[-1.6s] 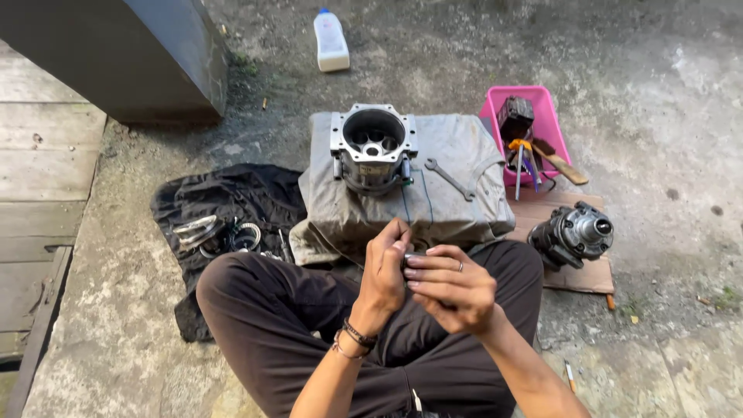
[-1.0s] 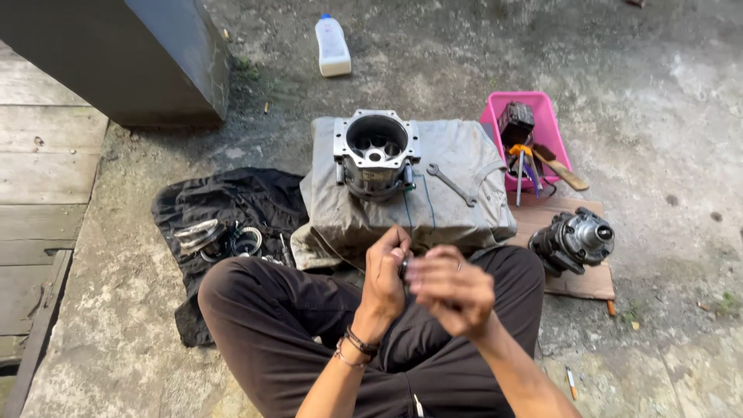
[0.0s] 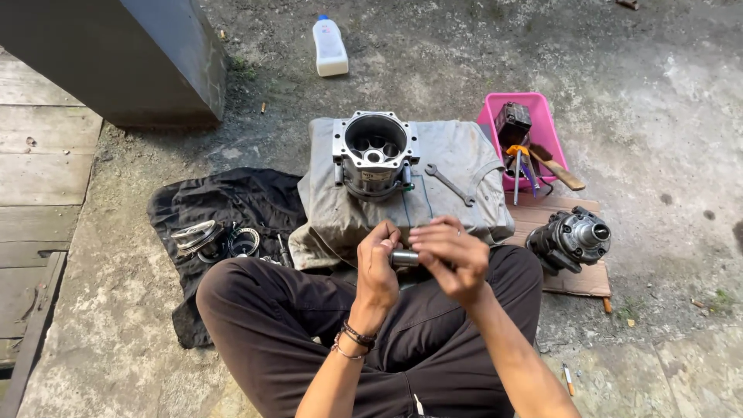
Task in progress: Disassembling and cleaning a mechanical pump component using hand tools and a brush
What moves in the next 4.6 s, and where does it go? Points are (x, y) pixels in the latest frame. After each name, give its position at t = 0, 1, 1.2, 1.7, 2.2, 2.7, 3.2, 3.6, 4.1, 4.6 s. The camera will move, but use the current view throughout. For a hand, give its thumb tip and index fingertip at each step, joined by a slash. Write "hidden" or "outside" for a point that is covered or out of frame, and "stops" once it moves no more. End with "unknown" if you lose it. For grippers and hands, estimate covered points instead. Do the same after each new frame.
metal shaft with gear end: (405, 258) (403, 245) (403, 243) (409, 249) (399, 242) (413, 235) (406, 236) (405, 237) (411, 255) (419, 260)
left hand: (392, 241)/(398, 248) (398, 227)/(401, 234) (398, 229)/(401, 237) (398, 230)/(404, 240) (399, 223)/(403, 242) (407, 235)/(404, 220) (407, 231)/(410, 229) (404, 235)/(409, 234) (400, 256)/(405, 241) (418, 264)/(409, 250)
right hand: (416, 252)/(412, 249) (415, 241)/(415, 254) (419, 246)/(416, 261) (424, 248)/(416, 244) (414, 276)/(404, 270) (411, 247)/(418, 233) (421, 259)/(416, 258) (416, 276)/(410, 274) (462, 246)/(453, 241) (437, 260)/(446, 253)

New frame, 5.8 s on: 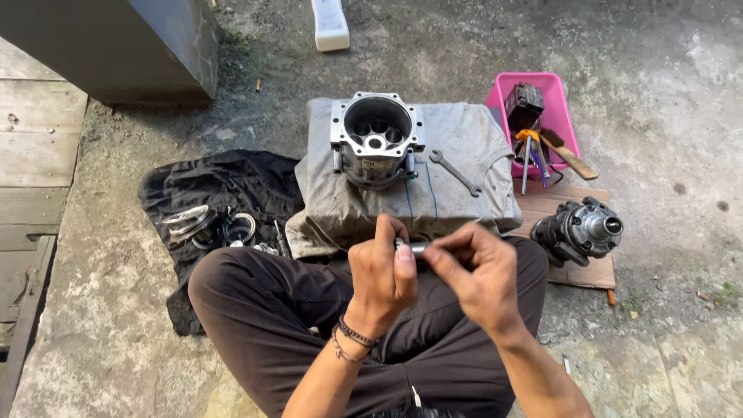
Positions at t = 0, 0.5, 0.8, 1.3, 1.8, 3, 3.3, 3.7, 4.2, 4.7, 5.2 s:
metal shaft with gear end: (416, 250) (410, 256) (403, 269) (396, 281) (373, 251) (416, 220) (432, 220) (434, 220) (436, 225) (446, 224) (468, 202)
small dark sandpaper piece: (434, 248) (466, 253) (469, 278) (471, 299) (474, 192) (479, 163) (479, 163) (479, 163) (479, 163) (479, 163) hidden
wooden-handled brush: (569, 157) (569, 157) (569, 157) (569, 157) (569, 157) (569, 157) (573, 151) (562, 149) (562, 155) (584, 181) hidden
orange-handled screwdriver: (527, 151) (527, 151) (527, 151) (527, 151) (527, 151) (527, 151) (527, 151) (527, 151) (527, 151) (540, 160) (550, 182)
left hand: (407, 249)/(405, 243) (394, 246)/(403, 241) (383, 247)/(405, 254) (384, 251)/(406, 268) (354, 234)/(377, 239) (414, 227)/(422, 212) (432, 228)/(439, 214) (437, 232)/(445, 213) (439, 237)/(446, 217) (448, 236)/(455, 217) (473, 209)/(473, 197)
right hand: (422, 251)/(428, 248) (469, 236)/(471, 236) (472, 272)/(475, 264) (464, 313)/(472, 276) (462, 194)/(459, 181) (532, 183)/(541, 181) (542, 179)/(549, 183) (573, 170)/(583, 180) (569, 164)/(567, 159) (527, 171)/(533, 162) (550, 173)/(549, 167)

